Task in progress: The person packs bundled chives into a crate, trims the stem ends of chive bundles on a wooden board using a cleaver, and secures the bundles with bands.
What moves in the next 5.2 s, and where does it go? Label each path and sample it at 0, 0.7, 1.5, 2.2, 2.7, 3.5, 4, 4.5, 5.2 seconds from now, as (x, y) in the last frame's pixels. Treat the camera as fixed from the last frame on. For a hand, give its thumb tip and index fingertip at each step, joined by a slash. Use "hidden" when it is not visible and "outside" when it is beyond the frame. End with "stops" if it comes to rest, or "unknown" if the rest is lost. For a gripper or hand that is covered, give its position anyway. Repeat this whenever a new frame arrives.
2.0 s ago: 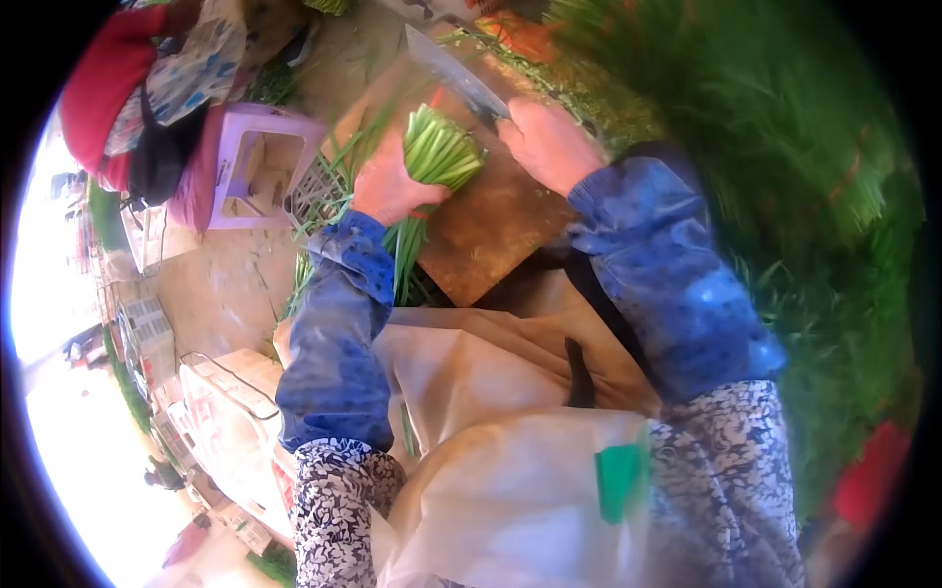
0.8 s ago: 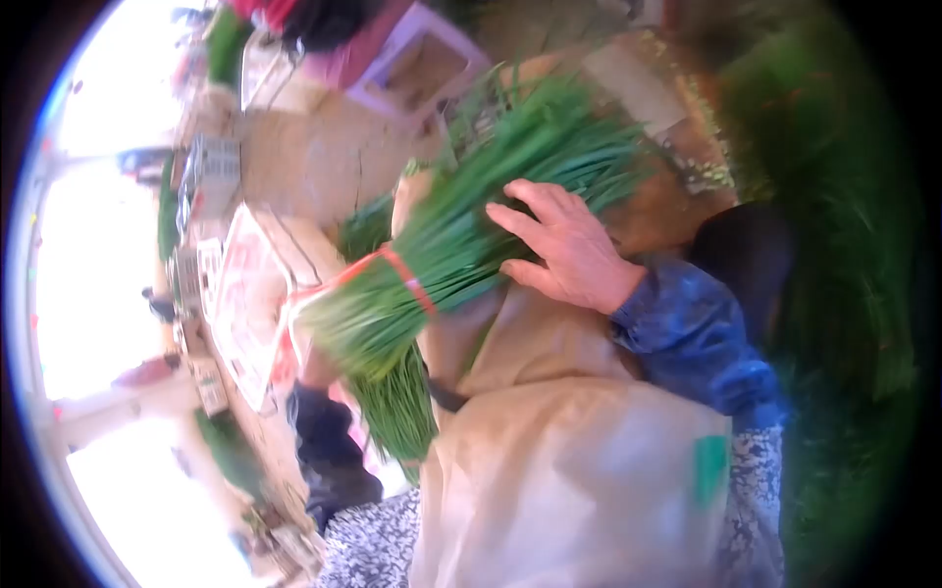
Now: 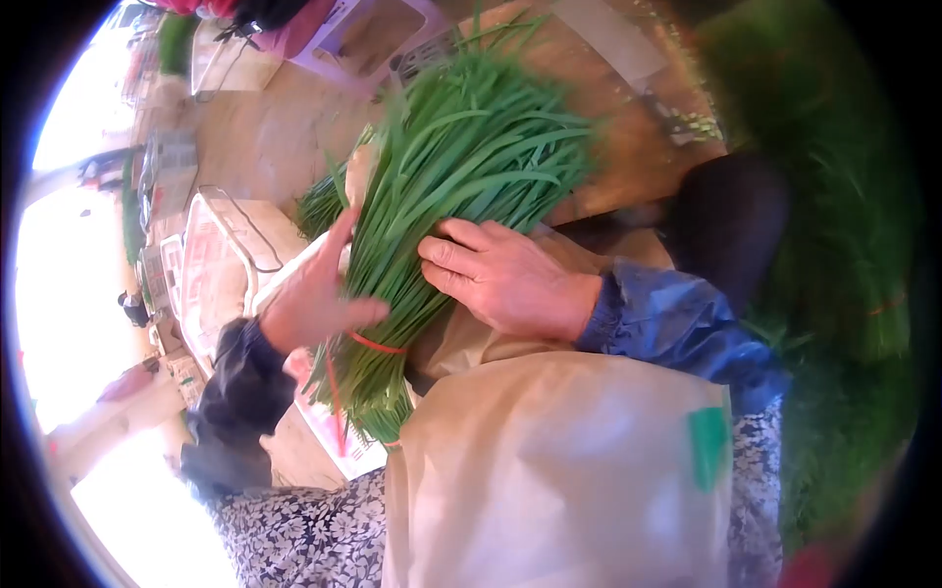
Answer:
chive bundle tied with red band: (427, 206) (417, 188) (369, 218) (376, 237) (384, 240) (390, 241) (406, 219) stops
left hand: (382, 323)/(357, 213) (371, 235)/(333, 168) (349, 237)/(309, 178) (362, 245)/(310, 184) (355, 247)/(306, 189) (384, 272)/(329, 187) (383, 264)/(327, 184) (386, 266)/(332, 186) (387, 267)/(335, 184)
right hand: (467, 299)/(436, 272) (485, 307)/(461, 271) (448, 274)/(417, 237) (431, 255)/(399, 234) (456, 279)/(437, 267) (421, 266)/(429, 242) (517, 144)/(509, 130) (440, 251)/(434, 236) (435, 252)/(429, 237)

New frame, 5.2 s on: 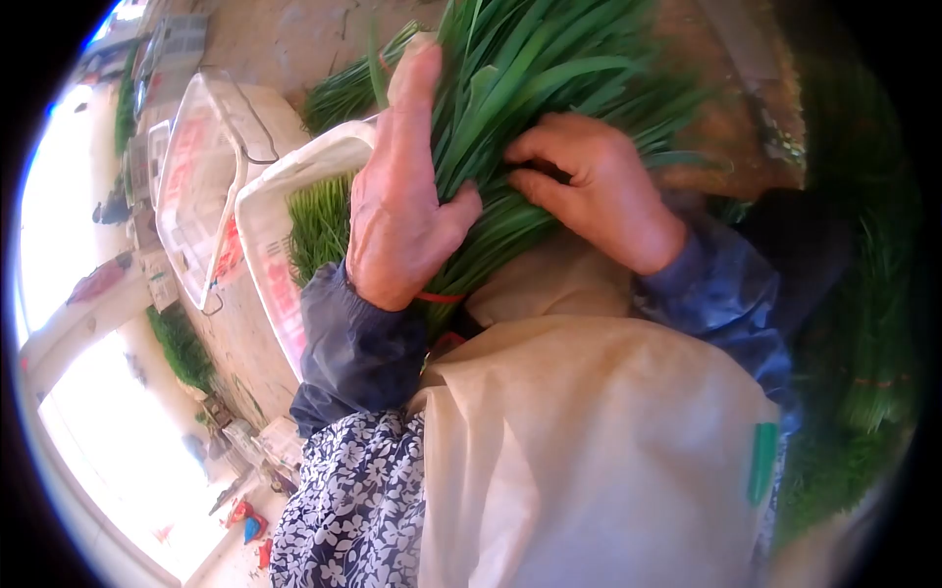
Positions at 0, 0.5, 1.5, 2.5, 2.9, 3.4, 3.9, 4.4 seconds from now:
chive bundle tied with red band: (500, 132) (489, 144) (486, 156) (486, 134) (511, 92) (522, 123) (527, 122) (505, 60)
right hand: (522, 179)/(521, 158) (528, 180)/(522, 161) (528, 189)/(524, 165) (512, 207)/(513, 205) (529, 288)/(535, 280) (660, 122)/(637, 104) (650, 130)/(645, 113) (506, 227)/(504, 139)

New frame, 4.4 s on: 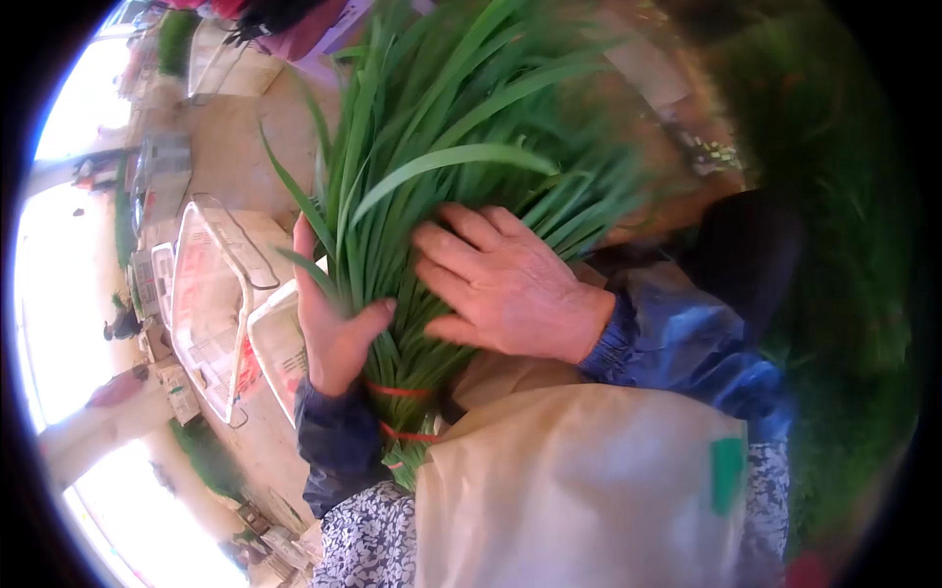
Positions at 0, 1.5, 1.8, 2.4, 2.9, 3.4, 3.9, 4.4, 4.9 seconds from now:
chive bundle tied with red band: (419, 206) (394, 230) (465, 270) (461, 237) (439, 272) (401, 378) (438, 311) (429, 318) (397, 341)
left hand: (384, 303)/(309, 217) (393, 334)/(310, 235) (387, 385)/(302, 266) (374, 345)/(354, 260) (373, 375)/(309, 287) (359, 446)/(356, 314) (409, 408)/(371, 323) (408, 409)/(361, 332) (363, 416)/(266, 353)
right hand: (448, 331)/(428, 271) (448, 222)/(443, 145) (499, 235)/(479, 160) (737, 90)/(740, 57) (444, 329)/(365, 274) (437, 341)/(364, 310) (427, 398)/(370, 378) (407, 379)/(388, 375) (372, 364)/(361, 356)

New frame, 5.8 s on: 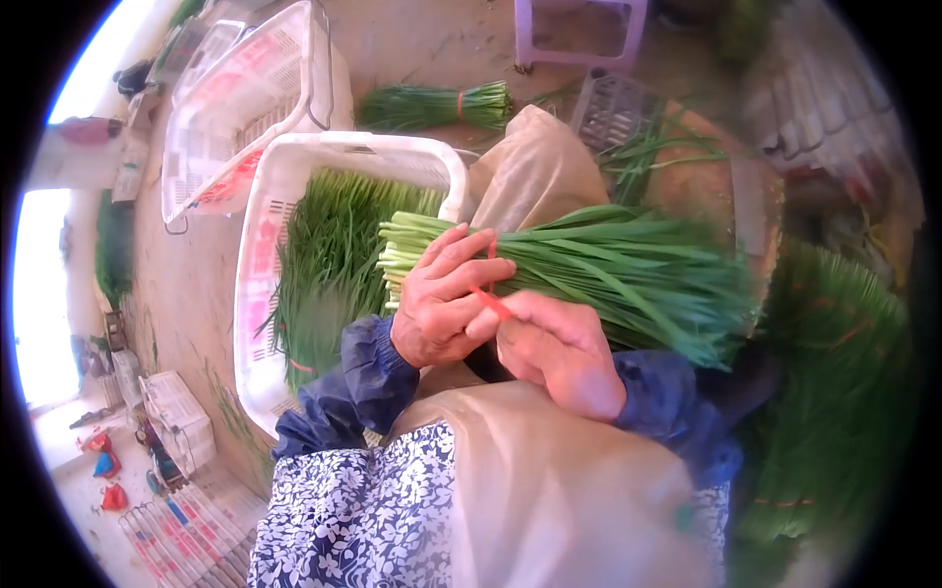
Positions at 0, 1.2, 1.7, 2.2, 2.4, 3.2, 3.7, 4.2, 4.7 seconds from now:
chive bundle tied with red band: (567, 272) (658, 172) (691, 189) (776, 105) hidden (513, 214) (531, 225) (523, 227) (537, 231)
left hand: (495, 307)/(488, 298) (642, 168)/(659, 131) (676, 194)/(689, 143) (772, 143)/(763, 50) unknown
right hand: (503, 325)/(470, 328) (735, 238)/(766, 222) (751, 166)/(754, 173) unknown

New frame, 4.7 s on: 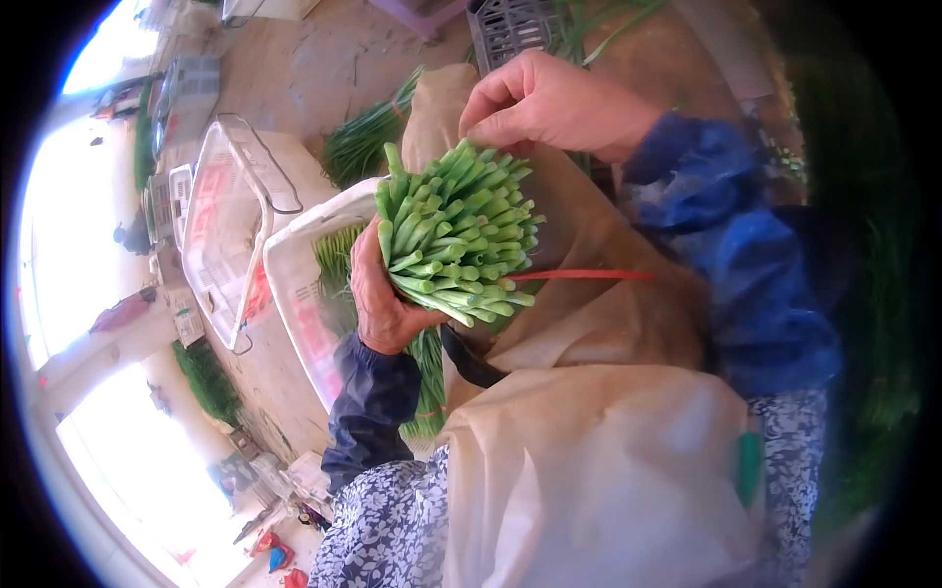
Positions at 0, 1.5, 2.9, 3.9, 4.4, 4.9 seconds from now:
chive bundle tied with red band: (453, 243) (428, 249) (434, 252) (441, 258) (402, 284) (397, 282)
right hand: (468, 135)/(470, 143) (496, 232)/(485, 203) (500, 225)/(486, 214) (558, 243)/(538, 224) (474, 221)/(432, 192) (468, 234)/(410, 196)

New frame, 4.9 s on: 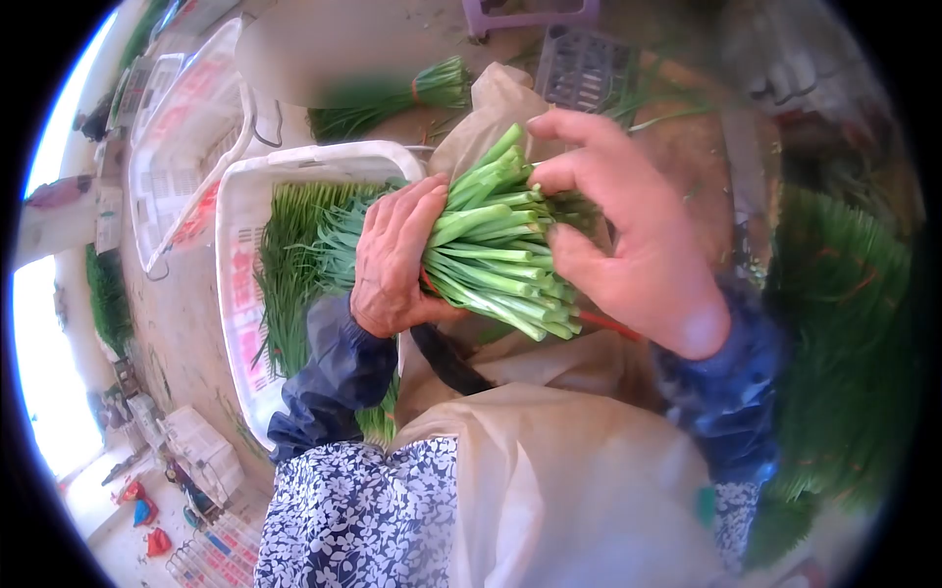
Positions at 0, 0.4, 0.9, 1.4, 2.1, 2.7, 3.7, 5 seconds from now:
chive bundle tied with red band: (456, 247) (457, 245) (483, 239) (489, 231) (496, 226) (504, 211) (679, 185) (720, 200)
steel cleaver: (745, 169) (745, 169) (745, 169) (745, 169) (745, 169) (745, 169) (805, 241) (779, 227)
left hand: (467, 290)/(444, 187) (466, 292)/(440, 187) (466, 296)/(428, 187) (470, 291)/(432, 180) (508, 289)/(440, 146) (501, 258)/(477, 126) (701, 241)/(735, 182) (722, 249)/(771, 190)
right hand: (564, 232)/(545, 184) (552, 217)/(542, 192) (812, 210)/(814, 188) (584, 252)/(587, 231) (695, 208)/(705, 208) (700, 272)/(702, 253) (777, 284)/(771, 281) (741, 278)/(756, 261)

